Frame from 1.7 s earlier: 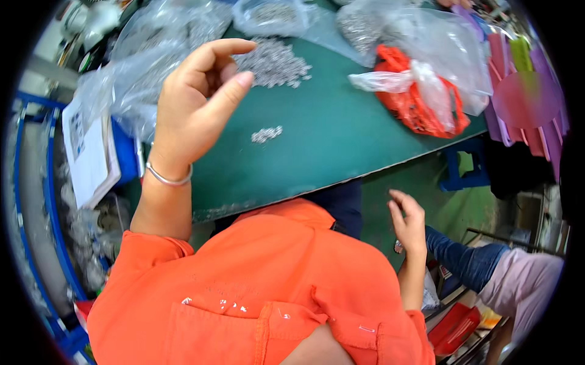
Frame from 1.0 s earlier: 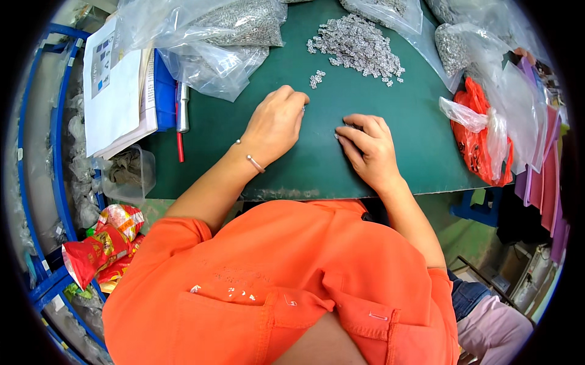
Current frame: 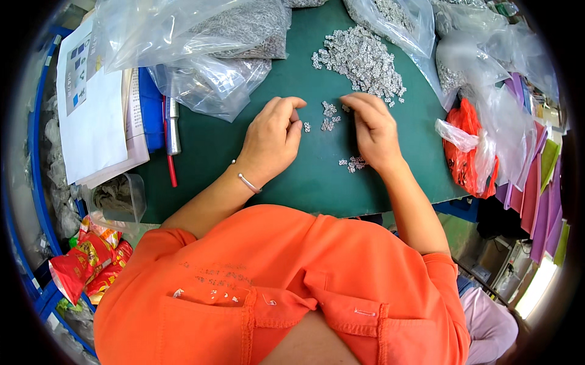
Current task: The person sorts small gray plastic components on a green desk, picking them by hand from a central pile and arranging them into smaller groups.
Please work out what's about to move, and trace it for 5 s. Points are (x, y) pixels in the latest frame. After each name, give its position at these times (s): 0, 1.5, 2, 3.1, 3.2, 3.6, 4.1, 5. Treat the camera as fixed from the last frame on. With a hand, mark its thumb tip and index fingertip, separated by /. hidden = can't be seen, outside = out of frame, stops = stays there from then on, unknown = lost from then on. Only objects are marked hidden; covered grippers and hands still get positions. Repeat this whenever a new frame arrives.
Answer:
left hand: (296, 121)/(301, 104) (273, 102)/(278, 86) (263, 89)/(265, 75) (273, 109)/(272, 91) (271, 107)/(268, 88) (275, 103)/(273, 84) (268, 119)/(264, 96) (291, 116)/(288, 90)
right hand: (358, 113)/(346, 100) (330, 97)/(330, 97) (427, 190)/(433, 185) outside outside outside outside outside

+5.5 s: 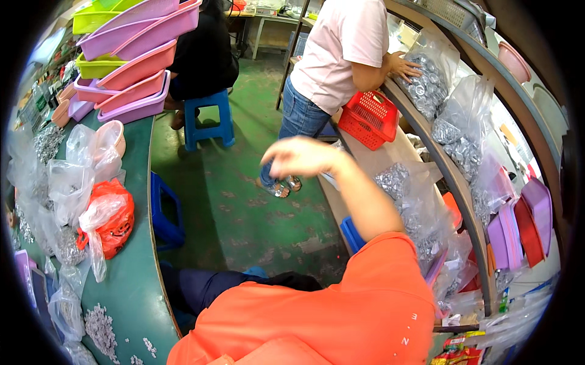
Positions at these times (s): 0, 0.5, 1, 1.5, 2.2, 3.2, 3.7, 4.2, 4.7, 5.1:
small cluster of gray plastic components: (150, 347) (150, 347) (150, 347) (150, 347) (150, 347) (150, 337) (156, 343) stops
left hand: outside outside outside outside (156, 350)/(150, 351) (163, 347)/(156, 348) (168, 354)/(159, 353) (165, 350)/(157, 350) (165, 344)/(162, 345) (147, 360)/(141, 362)
right hand: (274, 175)/(264, 162) (153, 305)/(148, 302) (146, 326)/(142, 326) (149, 324)/(144, 326) (154, 337)/(149, 338) (147, 324)/(141, 326) (157, 326)/(149, 329) (149, 329)/(143, 334) (145, 335)/(140, 336) (135, 331)/(133, 331)

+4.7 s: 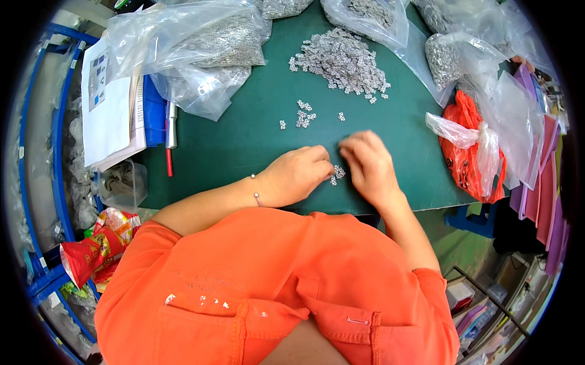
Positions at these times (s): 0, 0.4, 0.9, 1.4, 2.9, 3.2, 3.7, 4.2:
left hand: (327, 177)/(327, 173) (297, 125)/(293, 114) (301, 126)/(296, 117) (299, 126)/(296, 119) (303, 127)/(302, 122) (276, 112)/(276, 107) (256, 108)/(269, 111) (280, 118)/(278, 116)
right hand: (344, 152)/(345, 146) (348, 133)/(348, 130) (323, 119)/(321, 114) (314, 127)/(310, 121) (332, 126)/(329, 120) (334, 152)/(331, 148) (317, 118)/(313, 114) (309, 105)/(307, 98)

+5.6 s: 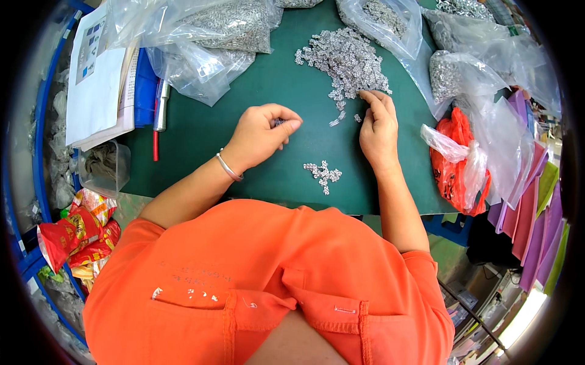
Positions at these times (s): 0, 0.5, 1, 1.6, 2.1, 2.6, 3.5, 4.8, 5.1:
handful of small gray plastic components: (276, 122) (267, 113) (265, 114) (278, 124) (289, 133) (278, 120) (279, 121) (282, 125) (281, 126)
left hand: (296, 124)/(298, 125) (288, 110)/(291, 111) (288, 110)/(292, 110) (291, 113)/(298, 117) (291, 112)/(305, 128) (278, 100)/(292, 111) (279, 101)/(293, 112) (285, 105)/(301, 117) (285, 105)/(300, 116)
right hand: (368, 114)/(358, 94) (348, 136)/(349, 128) (345, 146)/(347, 138) (328, 137)/(328, 133) (330, 131)/(330, 126) (329, 143)/(329, 138) (327, 133)/(327, 131) (346, 133)/(345, 128) (330, 146)/(319, 139)

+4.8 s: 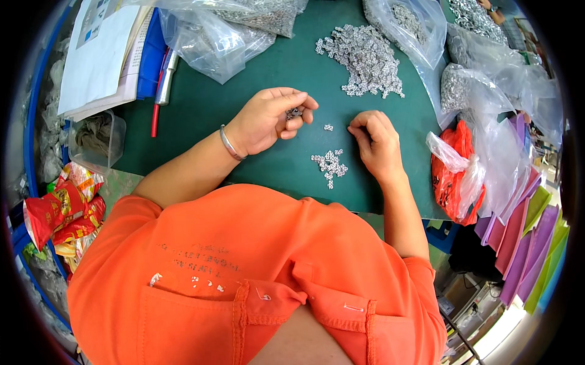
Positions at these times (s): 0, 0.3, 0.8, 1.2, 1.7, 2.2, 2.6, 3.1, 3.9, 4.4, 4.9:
right hand: (355, 130)/(355, 125) (338, 140)/(329, 132) (371, 117)/(359, 94) (357, 117)/(359, 107) (353, 130)/(354, 124) (347, 137)/(340, 126) (353, 117)/(353, 106) (365, 118)/(365, 107) (362, 111)/(350, 94) (345, 112)/(347, 105) (352, 106)/(354, 104)

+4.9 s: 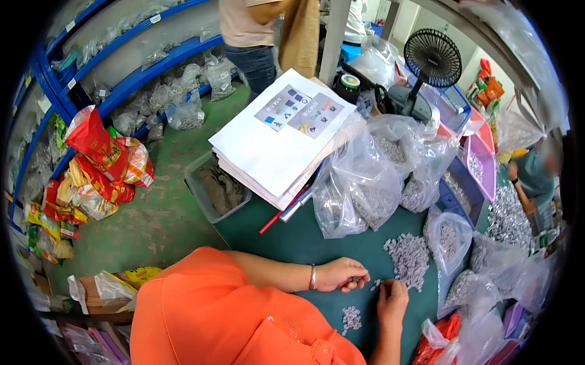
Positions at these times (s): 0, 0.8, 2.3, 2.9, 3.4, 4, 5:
left hand: (365, 270)/(366, 280) (370, 271)/(369, 281) (384, 262)/(379, 274) (378, 263)/(374, 272) stops
right hand: (384, 286)/(386, 285) (386, 279)/(385, 279) (370, 260)/(374, 258) stops

